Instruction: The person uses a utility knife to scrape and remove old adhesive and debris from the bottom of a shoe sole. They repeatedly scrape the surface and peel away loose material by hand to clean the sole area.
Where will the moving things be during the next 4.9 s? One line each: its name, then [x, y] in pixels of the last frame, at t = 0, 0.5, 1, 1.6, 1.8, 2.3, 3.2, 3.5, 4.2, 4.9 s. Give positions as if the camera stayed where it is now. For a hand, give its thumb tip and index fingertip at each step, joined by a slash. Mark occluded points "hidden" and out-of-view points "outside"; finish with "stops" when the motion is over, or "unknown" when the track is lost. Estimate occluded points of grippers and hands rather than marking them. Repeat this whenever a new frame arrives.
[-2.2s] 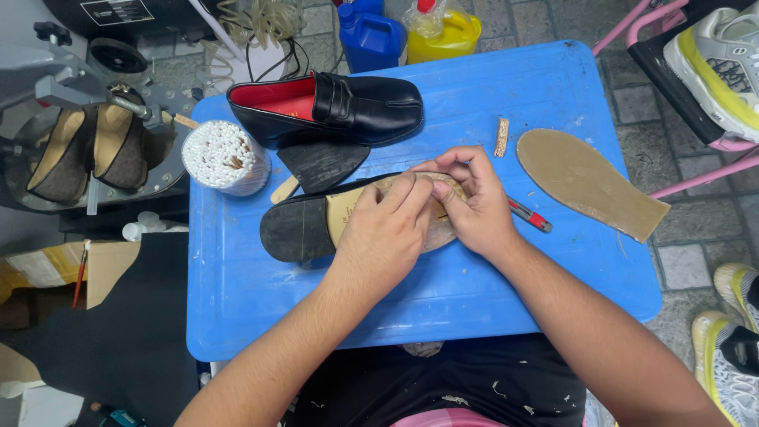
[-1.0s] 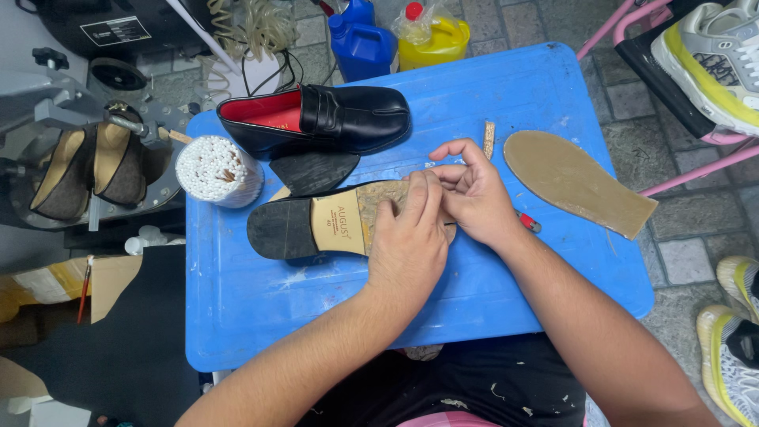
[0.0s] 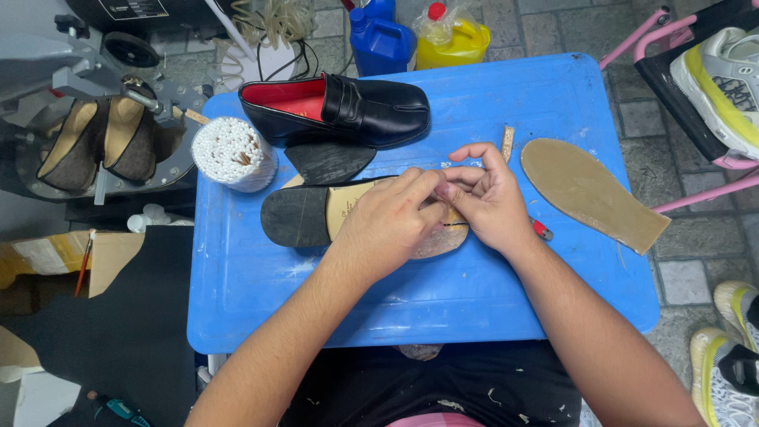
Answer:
black loafer with worn tan sole: [362, 215] [362, 214] [363, 214] [364, 210] [366, 210] [367, 211] [374, 196] [404, 203] [431, 168] [440, 171]
red and black utility knife: [536, 227] [536, 227] [536, 227] [536, 227] [536, 227] [536, 227] [536, 227] [536, 227] [536, 227] [516, 177]
left hand: [435, 231]/[429, 218] [436, 220]/[435, 209] [423, 207]/[419, 202] [423, 238]/[422, 226] [430, 236]/[430, 225] [436, 234]/[436, 220] [416, 247]/[425, 228] [436, 269]/[441, 262] [395, 195]/[387, 184] [409, 209]/[411, 188]
right hand: [444, 186]/[455, 160] [443, 186]/[450, 159] [443, 182]/[449, 159] [445, 184]/[445, 162] [444, 184]/[444, 162] [445, 187]/[438, 168] [437, 205]/[428, 167] [467, 239]/[477, 191] [446, 233]/[479, 174] [525, 176]/[538, 155]

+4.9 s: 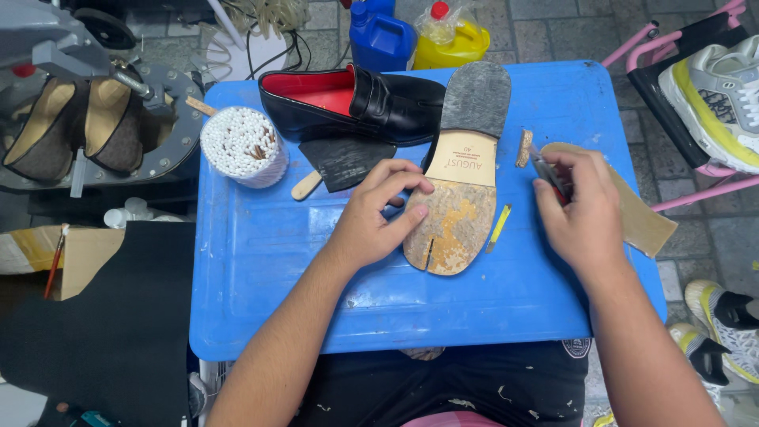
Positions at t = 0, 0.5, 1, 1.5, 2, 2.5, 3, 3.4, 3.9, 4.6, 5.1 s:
red and black utility knife: [555, 183] [524, 220] [519, 232] [519, 241] [522, 212] [508, 227] [519, 223] [510, 221] [519, 220] [540, 204] [553, 222]
left hand: [426, 210]/[429, 188] [438, 258]/[434, 187] [450, 269]/[442, 155] [448, 268]/[442, 156] [450, 267]/[444, 155] [448, 265]/[444, 154] [449, 265]/[443, 153] [454, 260]/[407, 132] [452, 262]/[413, 135] [446, 225]/[444, 209] [443, 210]/[434, 197]
right hand: [539, 180]/[553, 159] [484, 243]/[472, 221] [471, 238]/[466, 218] [478, 235]/[474, 215] [470, 241]/[467, 222] [459, 236]/[460, 214] [472, 237]/[470, 218] [461, 228]/[462, 208] [470, 235]/[467, 218] [521, 199]/[533, 191] [513, 184]/[511, 156]

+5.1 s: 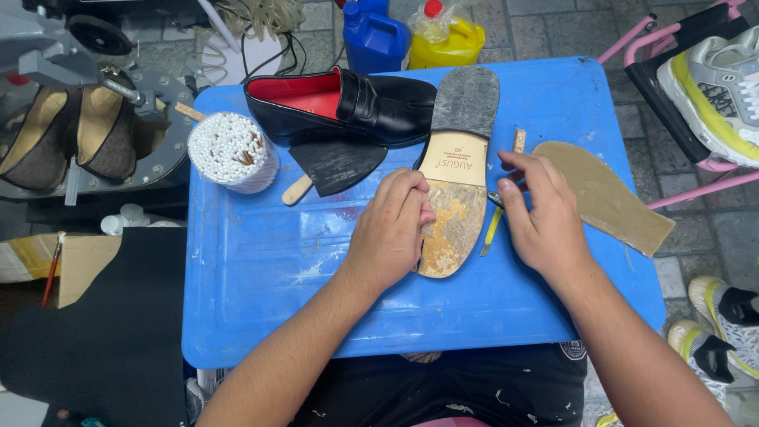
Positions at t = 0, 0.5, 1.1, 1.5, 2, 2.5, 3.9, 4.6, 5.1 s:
left hand: [434, 212]/[425, 199] [430, 194]/[423, 189] [440, 223]/[444, 207] [453, 212]/[450, 199] [438, 213]/[440, 205] [453, 210]/[452, 197] [441, 216]/[439, 207] [433, 185]/[429, 176] [444, 212]/[434, 205]
right hand: [505, 185]/[503, 157] [477, 186]/[496, 138] [472, 187]/[491, 140] [475, 190]/[490, 140] [473, 187]/[490, 138] [474, 189]/[470, 163] [472, 188]/[464, 173] stops

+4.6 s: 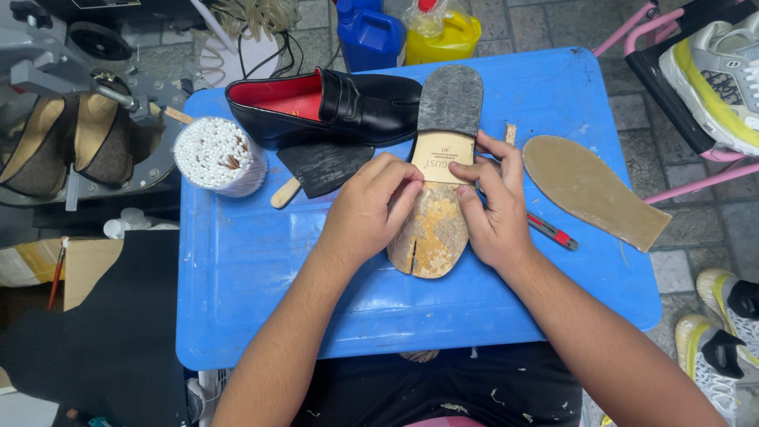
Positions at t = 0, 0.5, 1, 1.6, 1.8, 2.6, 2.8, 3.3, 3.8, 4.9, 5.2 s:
left hand: [420, 186]/[415, 177] [434, 212]/[423, 205] [435, 190]/[422, 190] [423, 192]/[417, 191] [516, 312]/[498, 279] [554, 406]/[561, 360] [559, 415]/[568, 403] [441, 258]/[438, 248] [430, 218]/[432, 215] [457, 204]/[461, 188] [465, 203]/[459, 195]
right hand: [463, 185]/[454, 169] [463, 187]/[452, 169] [460, 185]/[450, 170] [498, 88]/[507, 63] [494, 20]/[481, 10] outside/[477, 5] [502, 1]/[480, 6] [474, 92]/[482, 70] [460, 157]/[477, 102] [471, 153]/[477, 101] [472, 153]/[478, 100]

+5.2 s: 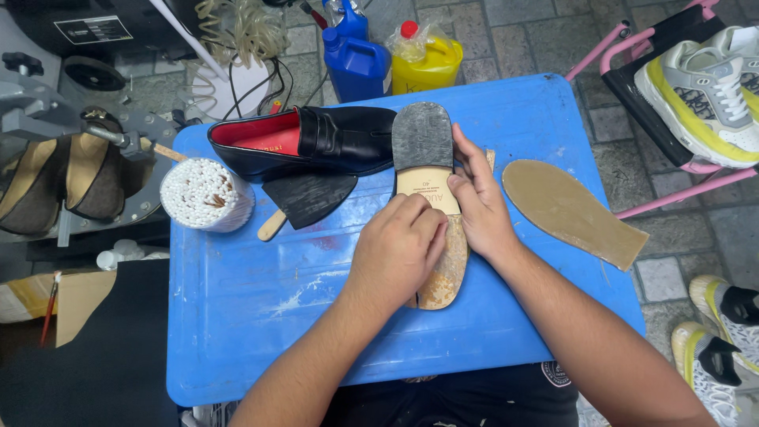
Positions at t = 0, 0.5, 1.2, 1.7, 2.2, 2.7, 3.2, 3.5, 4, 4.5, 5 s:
left hand: [444, 232]/[438, 225] [454, 244]/[445, 241] [437, 226]/[437, 216] [435, 223]/[440, 212] [437, 215]/[435, 212] [438, 230]/[442, 214] [438, 223]/[438, 204] [433, 223]/[430, 216] [440, 231]/[439, 216] [437, 228]/[436, 215] [430, 225]/[432, 215]

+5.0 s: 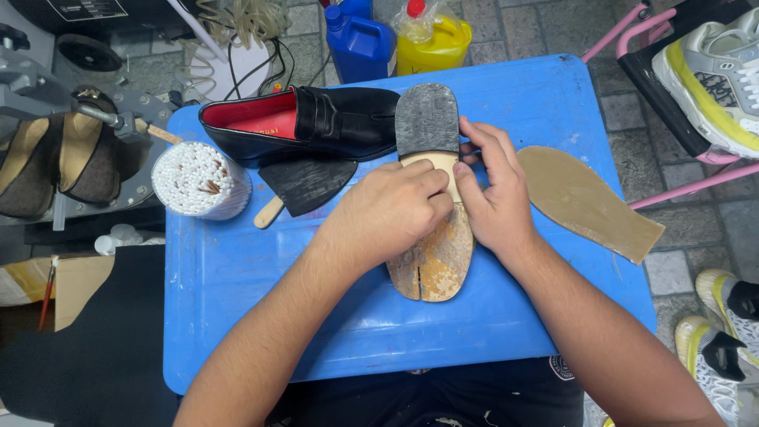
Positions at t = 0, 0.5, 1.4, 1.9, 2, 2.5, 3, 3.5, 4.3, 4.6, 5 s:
left hand: [433, 215]/[435, 204] [435, 225]/[443, 200] [432, 221]/[443, 206] [442, 223]/[451, 198] [443, 219]/[443, 200] [453, 253]/[447, 185] stops
right hand: [462, 167]/[462, 119] [461, 169]/[463, 122] [458, 166]/[463, 130] [459, 167]/[463, 130] [458, 167]/[464, 131] [458, 230]/[460, 207] [458, 215]/[462, 195] [461, 227]/[464, 201] [460, 213]/[459, 200] [469, 214]/[463, 208] [459, 222]/[446, 185]

